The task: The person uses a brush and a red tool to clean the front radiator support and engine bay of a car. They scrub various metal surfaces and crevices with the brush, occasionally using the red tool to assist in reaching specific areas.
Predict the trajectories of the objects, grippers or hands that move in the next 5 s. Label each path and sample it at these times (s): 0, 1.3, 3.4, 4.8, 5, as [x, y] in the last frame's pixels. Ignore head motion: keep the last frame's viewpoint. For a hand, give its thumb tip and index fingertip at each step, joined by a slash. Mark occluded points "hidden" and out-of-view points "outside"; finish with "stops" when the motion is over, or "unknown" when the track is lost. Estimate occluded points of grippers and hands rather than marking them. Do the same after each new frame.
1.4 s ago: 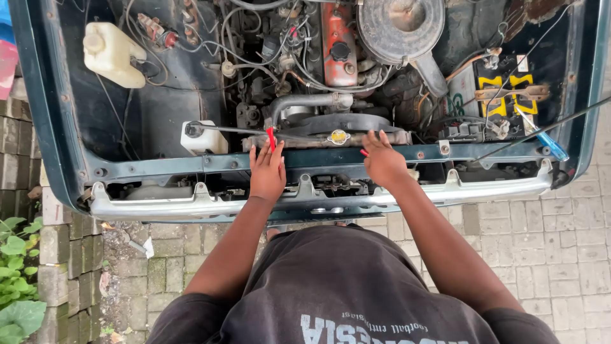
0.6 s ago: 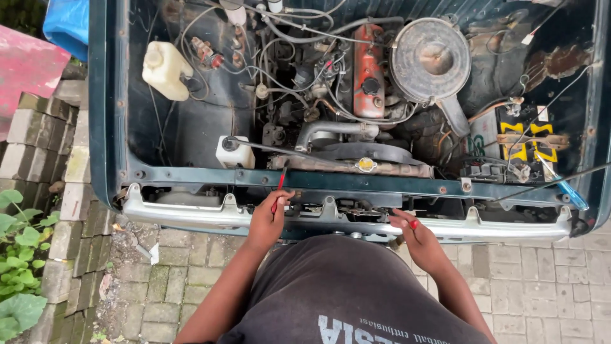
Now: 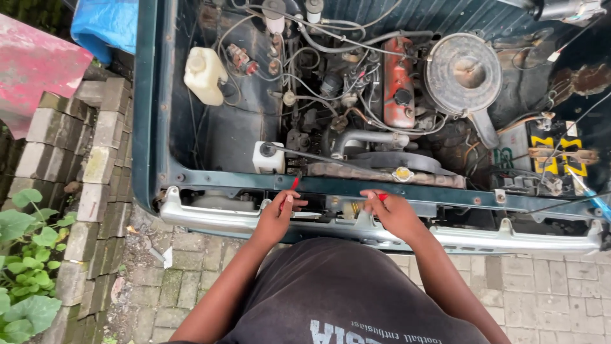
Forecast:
red-handled brush with dark bristles: [292, 188] [272, 185] [338, 205] [355, 234] [358, 246]
wooden brush with pale bristles and red tip: [368, 202] [359, 199] hidden [522, 234] [477, 252]
left hand: [288, 197]/[300, 198] [266, 205]/[280, 205] [332, 230]/[345, 228] [351, 255]/[359, 261] [359, 262]/[363, 263]
right hand: [372, 193]/[363, 195] [359, 217]/[359, 226] outside [528, 257]/[513, 263] [486, 270]/[471, 259]

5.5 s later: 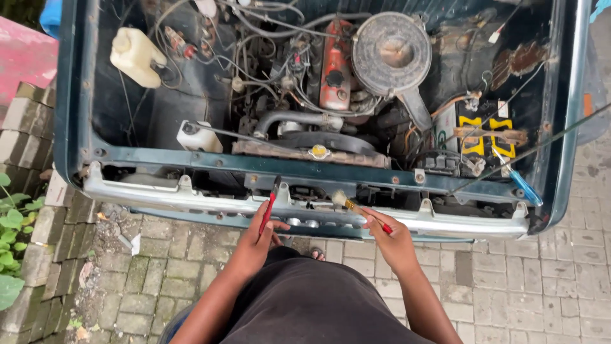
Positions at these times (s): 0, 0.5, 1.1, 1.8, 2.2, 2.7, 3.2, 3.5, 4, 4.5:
red-handled brush with dark bristles: [269, 205] [259, 175] [239, 159] [243, 162] [250, 158] [253, 156] [264, 156] [278, 166] [287, 171] [250, 167]
wooden brush with pale bristles and red tip: [360, 211] [341, 209] [291, 140] [343, 145] [375, 153] [355, 163] [361, 158] [377, 147] [374, 152] [365, 163]
left hand: [267, 223]/[268, 203] [256, 184]/[263, 169] [233, 165]/[245, 157] [238, 168]/[249, 159] [248, 166]/[256, 156] [252, 162]/[259, 151] [263, 165]/[269, 153] [278, 172]/[283, 161] [285, 179]/[292, 166] [251, 173]/[254, 162]
right hand: [371, 220]/[365, 209] [355, 206]/[348, 204] [293, 144]/[290, 139] [351, 150]/[343, 144] [383, 154]/[375, 151] [364, 167]/[354, 162] [375, 160]/[364, 156] [389, 153]/[379, 146] [386, 158]/[374, 149] [377, 168]/[368, 160]

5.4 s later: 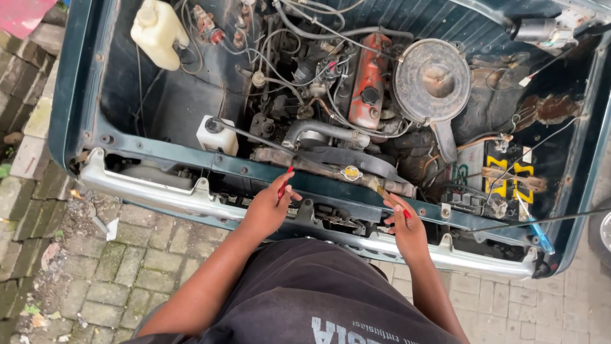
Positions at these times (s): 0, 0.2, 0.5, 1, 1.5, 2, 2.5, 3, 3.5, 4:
red-handled brush with dark bristles: [286, 179] [276, 173] [288, 183] [289, 178] [283, 171] [280, 174] [266, 179] [285, 181] [311, 181] [330, 194]
wooden brush with pale bristles and red tip: [391, 200] [392, 199] [394, 196] [411, 196] [409, 199] [396, 194] [376, 182] [399, 188] [431, 191] [440, 193]
left hand: [288, 188]/[293, 174] [278, 186]/[282, 171] [285, 193]/[294, 181] [284, 191]/[293, 178] [278, 183]/[288, 170] [273, 188]/[285, 175] [263, 192]/[272, 177] [279, 195]/[288, 180] [307, 197]/[314, 182] [329, 206]/[331, 191]
right hand: [401, 206]/[392, 194] [400, 206]/[393, 194] [403, 203]/[394, 191] [415, 206]/[411, 195] [418, 208]/[411, 198] [404, 202]/[397, 191] [389, 187]/[380, 179] [415, 192]/[403, 184] [444, 201]/[430, 192] [454, 203]/[439, 193]

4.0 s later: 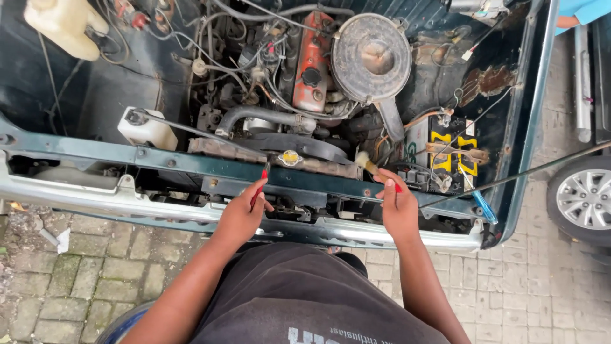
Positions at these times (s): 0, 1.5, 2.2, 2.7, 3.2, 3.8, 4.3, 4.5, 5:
red-handled brush with dark bristles: [262, 183] [180, 167] [224, 164] [267, 144] [201, 143] [167, 169] [154, 174] [160, 172] [179, 158]
wooden brush with pale bristles and red tip: [377, 173] [225, 168] [354, 160] [342, 186] [322, 154] [265, 136] [269, 138] [278, 139] [334, 153]
left hand: [259, 196]/[265, 180] [173, 190]/[183, 170] [221, 176]/[230, 158] [260, 144]/[271, 144] [194, 149]/[208, 141] [162, 176]/[176, 163] [148, 184]/[161, 169] [154, 183]/[167, 168] [170, 169]/[185, 155]
right hand: [391, 181]/[377, 172] [234, 182]/[226, 164] [360, 168]/[353, 162] [354, 196]/[346, 187] [327, 158]/[325, 154] [272, 136]/[269, 134] [272, 136]/[273, 136] [283, 140]/[283, 139] [333, 158]/[332, 155]

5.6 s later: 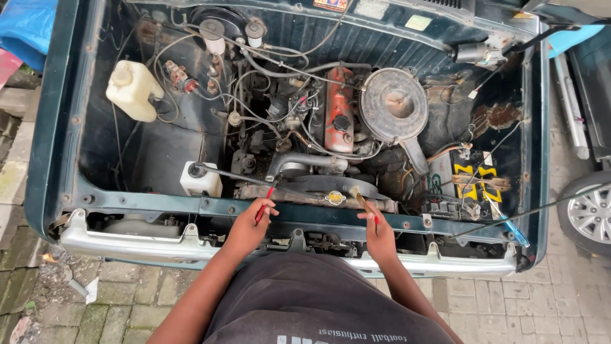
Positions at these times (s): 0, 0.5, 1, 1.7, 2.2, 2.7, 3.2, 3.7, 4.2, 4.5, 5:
red-handled brush with dark bristles: [267, 198] [263, 194] [256, 191] [254, 198] [245, 207] [241, 211] [237, 209] [233, 195] [234, 186] [251, 198] [241, 196]
wooden brush with pale bristles and red tip: [366, 205] [362, 213] [362, 212] [361, 217] [358, 220] [330, 215] [274, 179] [314, 186] [316, 196] [304, 189] [276, 189]
left hand: [264, 212]/[274, 207] [256, 210]/[267, 211] [252, 209]/[262, 208] [248, 217]/[260, 214] [240, 226]/[252, 225] [236, 229]/[249, 228] [231, 227]/[242, 224] [230, 212]/[242, 210] [233, 204]/[243, 201] [241, 214]/[252, 213] [233, 213]/[243, 212]
right hand: [372, 217]/[366, 203] [365, 231]/[362, 234] [364, 232]/[363, 243] [365, 236]/[363, 247] [363, 243]/[361, 250] [339, 236]/[335, 239] [286, 187]/[278, 176] [323, 186]/[316, 186] [328, 198]/[320, 197] [317, 196]/[309, 190] [287, 195]/[279, 189]

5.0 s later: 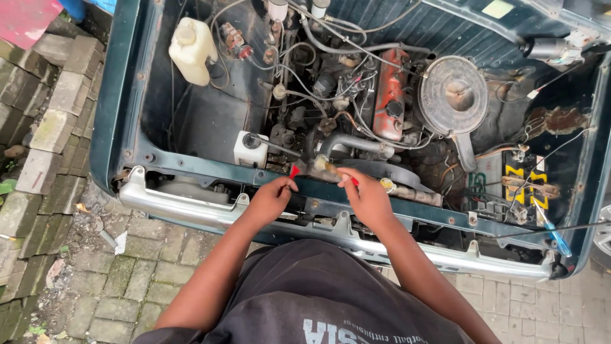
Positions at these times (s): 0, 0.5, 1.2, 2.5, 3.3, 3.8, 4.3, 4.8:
red-handled brush with dark bristles: [293, 174] [264, 174] [248, 178] [293, 173] [325, 187] [366, 196] [378, 196] [379, 196]
wooden brush with pale bristles and red tip: [335, 171] [284, 143] [270, 144] [384, 189] [406, 198] [450, 211] [465, 207] [469, 206]
left hand: [284, 189]/[293, 189] [261, 191]/[272, 190] [244, 199]/[256, 196] [284, 193]/[296, 194] [316, 205]/[326, 204] [356, 214]/[364, 215] [367, 214]/[377, 216] [370, 214]/[380, 214]
right hand: [347, 179]/[338, 172] [291, 151]/[284, 143] [277, 152]/[270, 145] [390, 199]/[384, 191] [420, 208]/[409, 198] [458, 218]/[447, 213] [480, 216]/[466, 208] [492, 214]/[475, 207]

